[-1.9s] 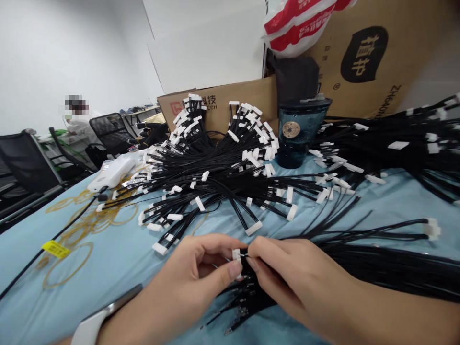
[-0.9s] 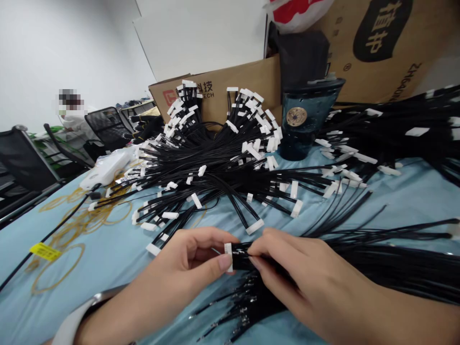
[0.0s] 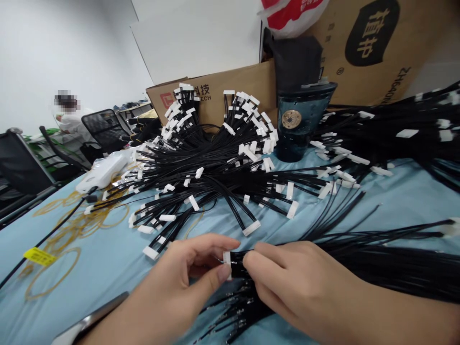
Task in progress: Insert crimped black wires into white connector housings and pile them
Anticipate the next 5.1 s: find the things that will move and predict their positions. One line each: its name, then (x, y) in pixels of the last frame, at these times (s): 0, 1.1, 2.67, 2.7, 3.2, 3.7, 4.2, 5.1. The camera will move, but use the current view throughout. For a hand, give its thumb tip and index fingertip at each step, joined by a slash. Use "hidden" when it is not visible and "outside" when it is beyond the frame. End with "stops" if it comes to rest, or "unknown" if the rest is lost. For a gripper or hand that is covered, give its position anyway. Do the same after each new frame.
black wire harness with white connectors: (334, 241) (338, 242) (342, 245) (342, 246) (337, 245) (325, 241) (321, 244) (323, 241)
left hand: (232, 262)/(237, 246) (246, 271)/(253, 256) (238, 276)/(259, 293) (238, 276)/(259, 294) (240, 267)/(245, 253) (234, 257)/(235, 245) (234, 261)/(240, 245) (232, 267)/(237, 252)
right hand: (262, 264)/(260, 291) (255, 264)/(251, 284) (251, 266)/(252, 287) (251, 266)/(252, 287) (253, 271)/(244, 274) (259, 272)/(247, 283) (253, 264)/(265, 290) (255, 267)/(253, 284)

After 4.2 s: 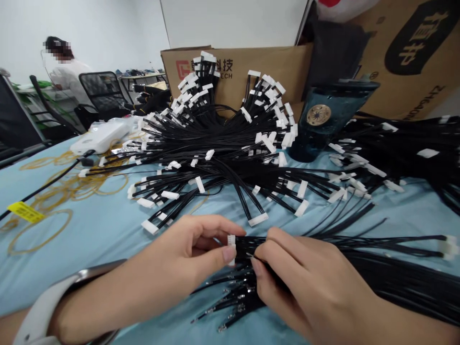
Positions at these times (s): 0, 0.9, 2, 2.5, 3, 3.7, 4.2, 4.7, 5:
left hand: (241, 247)/(244, 233) (236, 253)/(240, 240) (241, 256)/(243, 236) (247, 253)/(247, 233) (250, 263)/(248, 237) (249, 249)/(248, 239) (248, 245)/(246, 237) (246, 251)/(245, 238) (239, 251)/(241, 243)
right hand: (260, 253)/(267, 280) (265, 257)/(255, 272) (271, 251)/(251, 263) (278, 267)/(253, 257) (262, 271)/(244, 262) (267, 246)/(243, 245) (277, 259)/(251, 245) (273, 304)/(240, 264) (239, 281)/(228, 254)

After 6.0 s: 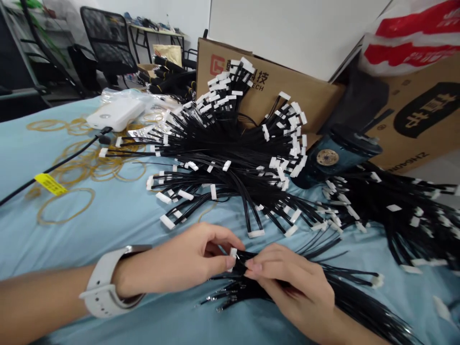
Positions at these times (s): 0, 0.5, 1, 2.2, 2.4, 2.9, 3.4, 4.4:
black wire harness with white connectors: (313, 264) (297, 256) (292, 256) (296, 264) (301, 263) (304, 266) (300, 255) (301, 256)
left hand: (239, 260)/(247, 253) (239, 257)/(248, 255) (238, 256)/(245, 251) (236, 255)/(242, 249) (235, 257)/(240, 247) (233, 259)/(241, 250) (230, 250)/(240, 247) (234, 248)/(240, 242)
right hand: (258, 268)/(250, 282) (255, 255)/(249, 262) (252, 258)/(241, 274) (248, 251)/(238, 261) (245, 252)/(236, 254) (245, 254)/(237, 245) (243, 252)/(236, 243) (247, 251)/(232, 251)

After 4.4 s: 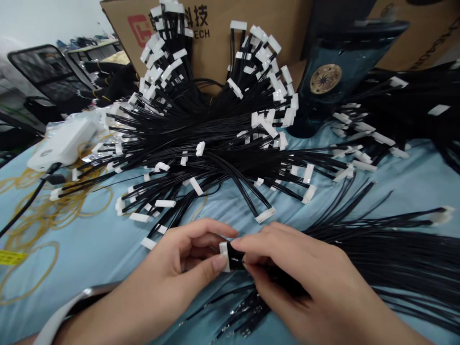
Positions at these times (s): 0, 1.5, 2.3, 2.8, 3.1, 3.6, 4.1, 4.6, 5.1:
black wire harness with white connectors: (332, 233) (316, 224) (305, 219) (306, 222) (306, 222) (306, 224) (302, 226) (307, 224) (307, 225)
left hand: (236, 252)/(242, 240) (235, 246)/(238, 231) (228, 235)/(233, 228) (228, 235)/(233, 229) (226, 238)/(233, 231) (230, 242)/(236, 232) (231, 245)/(237, 234) (229, 245)/(235, 234) (233, 248)/(237, 235)
right hand: (253, 252)/(231, 263) (277, 275)/(270, 297) (269, 240)/(255, 244) (258, 254)/(260, 273) (261, 253)/(261, 272) (259, 251)/(257, 266) (261, 257)/(259, 274) (259, 251)/(255, 266) (260, 254)/(259, 272)

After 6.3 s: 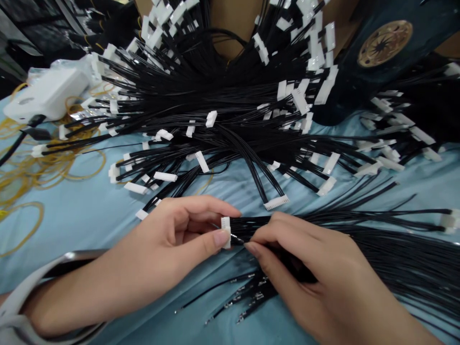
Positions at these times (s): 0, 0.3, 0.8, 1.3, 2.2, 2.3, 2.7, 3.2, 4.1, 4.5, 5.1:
left hand: (236, 228)/(245, 214) (239, 233)/(245, 214) (237, 238)/(247, 221) (238, 244)/(248, 227) (235, 243)/(248, 231) (235, 241)/(247, 228) (237, 241)/(246, 227) (240, 244)/(248, 228) (236, 239)/(246, 227) (238, 230)/(245, 217) (240, 240)/(245, 215)

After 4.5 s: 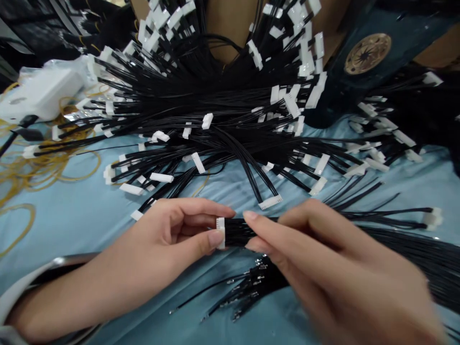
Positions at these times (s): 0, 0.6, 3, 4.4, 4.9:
left hand: (233, 229)/(239, 217) (235, 239)/(240, 215) (212, 215)/(212, 203) (204, 192)/(207, 173) (188, 175)/(212, 176)
right hand: (273, 234)/(245, 226) (261, 243)/(238, 235) (435, 133)/(435, 101) unknown

